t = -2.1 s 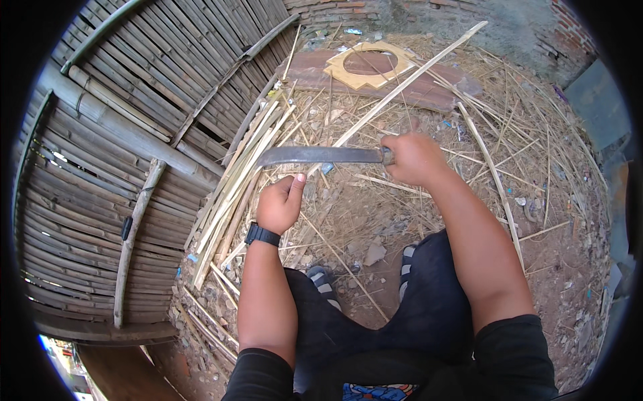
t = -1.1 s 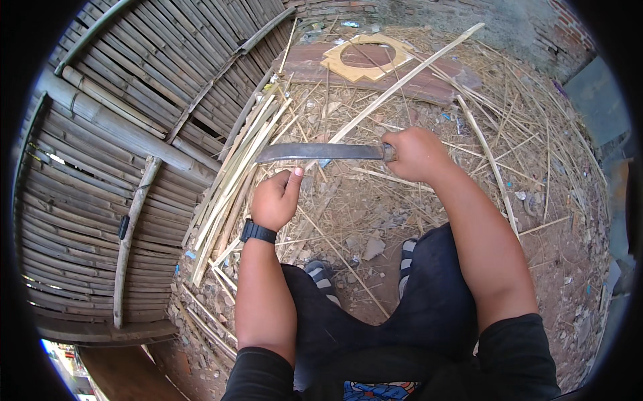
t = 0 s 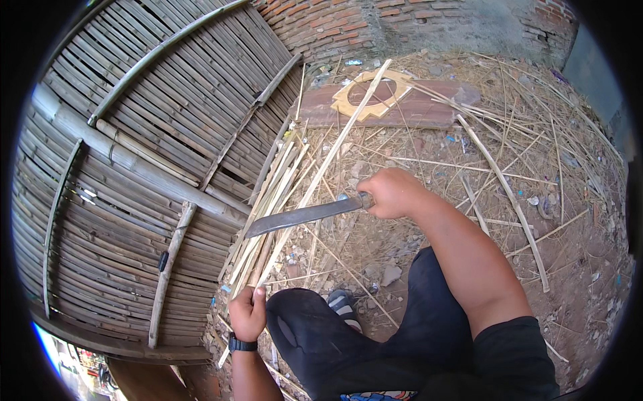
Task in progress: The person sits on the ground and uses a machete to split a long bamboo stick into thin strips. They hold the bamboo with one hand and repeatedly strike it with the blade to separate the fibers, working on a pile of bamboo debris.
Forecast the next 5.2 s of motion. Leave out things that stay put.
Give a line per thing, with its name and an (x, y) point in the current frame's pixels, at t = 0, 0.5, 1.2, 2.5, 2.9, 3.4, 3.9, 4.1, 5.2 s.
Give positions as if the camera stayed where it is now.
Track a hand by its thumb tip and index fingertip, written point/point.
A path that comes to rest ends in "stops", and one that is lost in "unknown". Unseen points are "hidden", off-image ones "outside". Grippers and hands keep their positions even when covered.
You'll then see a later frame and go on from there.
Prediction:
machete: (320, 212) (312, 236) (326, 183) (353, 153) (345, 162) (356, 148) (344, 158) (333, 200) (327, 204)
long bamboo strip: (314, 184) (318, 220) (311, 202) (308, 212) (307, 208) (302, 215) (305, 209) (314, 216) (300, 205)
left hand: (259, 286)/(256, 301) (258, 319)/(259, 330) (259, 318)/(261, 331) (273, 327)/(263, 339) (273, 324)/(262, 335) (261, 325)/(251, 339) (266, 324)/(257, 337) (273, 324)/(263, 335) (274, 326)/(266, 337)
right hand: (369, 201)/(373, 192) (364, 219)/(361, 209) (363, 205)/(367, 195) (380, 189)/(385, 178) (377, 203)/(377, 189) (383, 196)/(389, 184) (375, 199)/(379, 186) (374, 218)/(378, 203) (369, 219)/(373, 203)

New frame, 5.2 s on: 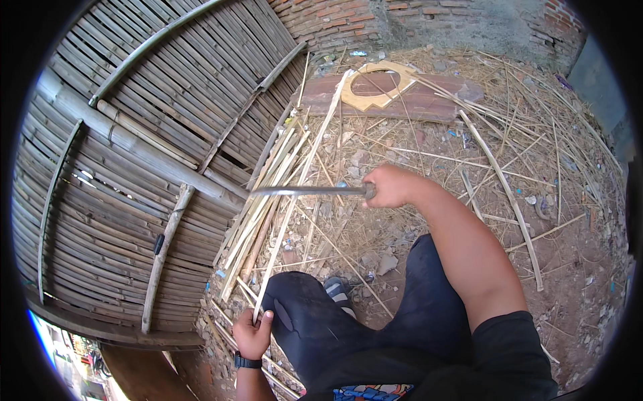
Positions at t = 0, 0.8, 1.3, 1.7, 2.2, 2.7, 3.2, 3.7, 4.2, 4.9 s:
machete: (325, 190) (346, 127) (317, 171) (307, 228) (314, 185) (331, 162) (350, 136) (358, 124) (350, 128) (355, 136)
long bamboo strip: (297, 190) (298, 192) (289, 185) (312, 197) (301, 179) (298, 190) (292, 194) (294, 198) (283, 191) (297, 194)
left hand: (268, 313)/(259, 324) (264, 320)/(254, 329) (271, 314)/(261, 325) (279, 313)/(270, 324) (275, 313)/(266, 323) (269, 314)/(261, 324) (258, 317)/(249, 327) (254, 315)/(247, 325) (256, 313)/(249, 322) (257, 310)/(250, 321)
right hand: (366, 206)/(370, 191) (371, 171)/(374, 166) (363, 186)/(362, 178) (357, 209)/(351, 204) (364, 191)/(361, 183) (377, 181)/(371, 172) (379, 170)/(382, 163) (379, 166)/(385, 162) (375, 173)/(380, 165) (379, 176)/(383, 165)

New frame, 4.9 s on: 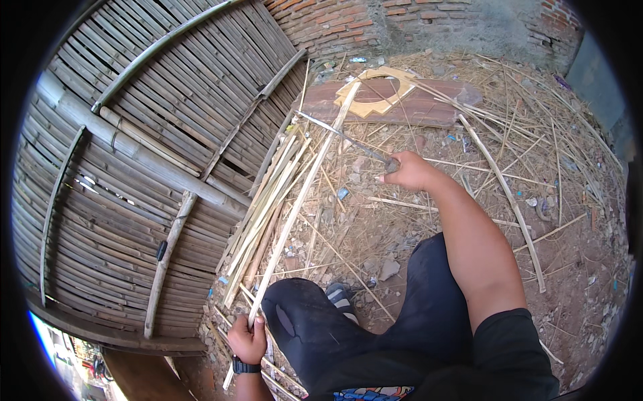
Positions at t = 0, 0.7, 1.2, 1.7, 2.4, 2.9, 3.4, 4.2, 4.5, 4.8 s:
machete: (356, 142) (332, 174) (344, 155) (351, 148) (314, 227) (316, 221) (321, 200) (317, 191) (323, 199) (332, 160)
long bamboo strip: (299, 200) (304, 199) (296, 198) (284, 193) (304, 196) (315, 203) (287, 183) (287, 186) (300, 194) (300, 195)
left hand: (260, 315)/(253, 325) (269, 313)/(259, 324) (266, 314)/(257, 324) (263, 313)/(256, 322) (277, 312)/(268, 320) (278, 315)/(268, 326) (271, 309)/(267, 317) (267, 312)/(261, 321) stops
right hand: (380, 182)/(383, 171) (369, 200)/(374, 188) (373, 191)/(378, 177) (377, 187)/(382, 178) (363, 222)/(361, 209) (366, 222)/(363, 209) (366, 213)/(368, 200) (362, 206)/(365, 197) (362, 211)/(365, 198) (366, 195)/(371, 186)

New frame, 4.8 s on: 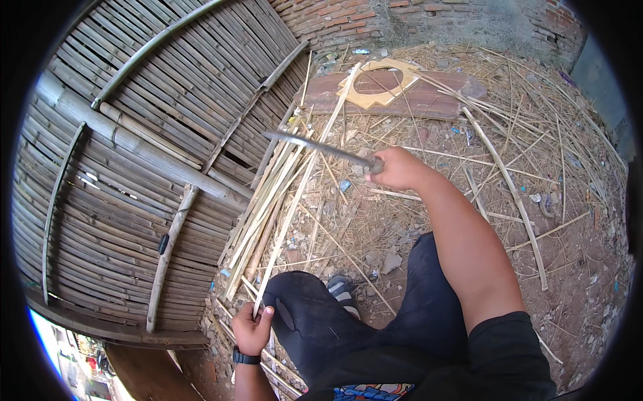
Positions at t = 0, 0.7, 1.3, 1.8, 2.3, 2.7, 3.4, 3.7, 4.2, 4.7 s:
machete: (335, 151) (368, 128) (361, 130) (344, 132) (308, 207) (324, 189) (310, 236) (360, 129) (343, 129) (315, 184)
long bamboo strip: (302, 186) (315, 206) (314, 201) (306, 192) (299, 182) (305, 195) (308, 192) (309, 197) stops
left hand: (272, 307)/(263, 316) (276, 315)/(266, 325) (280, 321)/(271, 330) (276, 316)/(267, 325) (278, 311)/(269, 321) (284, 312)/(275, 322) (281, 309)/(272, 319) (275, 314)/(265, 324) (277, 319)/(265, 327) (278, 321)/(270, 328)
right hand: (369, 186)/(374, 178) (386, 171)/(392, 161) (383, 168)/(389, 161) (374, 173)/(377, 166) (356, 207)/(358, 195) (368, 201)/(369, 191) (360, 218)/(357, 209) (384, 165)/(388, 156) (370, 168)/(376, 163) (364, 196)/(368, 189)

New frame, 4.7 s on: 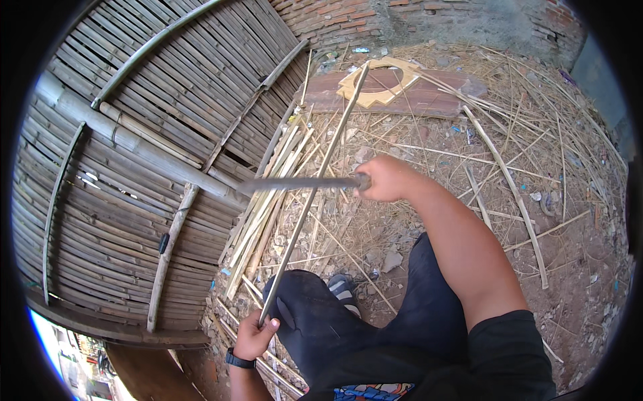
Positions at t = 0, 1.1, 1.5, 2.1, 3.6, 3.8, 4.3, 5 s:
machete: (315, 182) (324, 174) (313, 228) (334, 153) (335, 147) (308, 146) (340, 146) (341, 144)
long bamboo strip: (311, 196) (289, 185) (320, 202) (299, 183) (274, 219) (245, 200) (261, 181) (249, 174)
left hand: (278, 320)/(270, 327) (255, 306)/(247, 318) (251, 307)/(244, 311) (246, 298)/(244, 306) (265, 229)/(247, 234) (282, 209)/(266, 207) (302, 193)/(298, 189) (174, 158)/(206, 139)
right hand: (364, 194)/(368, 187) (367, 195)/(368, 183) (362, 219)/(364, 204) (370, 188)/(374, 178) (352, 189)/(364, 185) (317, 191)/(324, 189) (328, 189)/(334, 189) (330, 189)/(338, 190)

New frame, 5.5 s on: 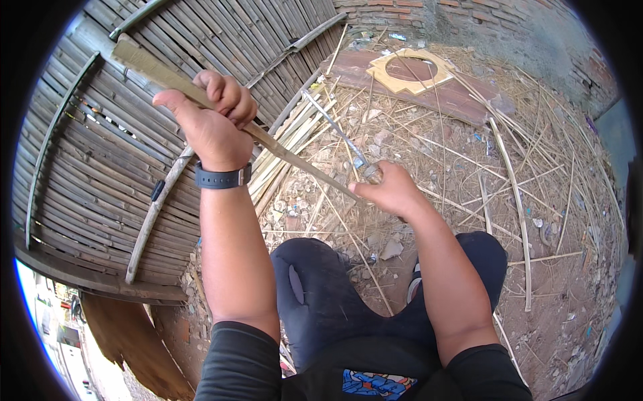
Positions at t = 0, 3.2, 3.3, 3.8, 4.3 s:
machete: (345, 138) (322, 209) (352, 214) (393, 121) (459, 131)
long bamboo strip: (269, 143) hidden (258, 184) (229, 186) (164, 148)
right hand: (351, 188)/(371, 180) (333, 240)/(337, 234) (347, 243)/(350, 240) (368, 154)/(374, 151) (436, 146)/(440, 149)

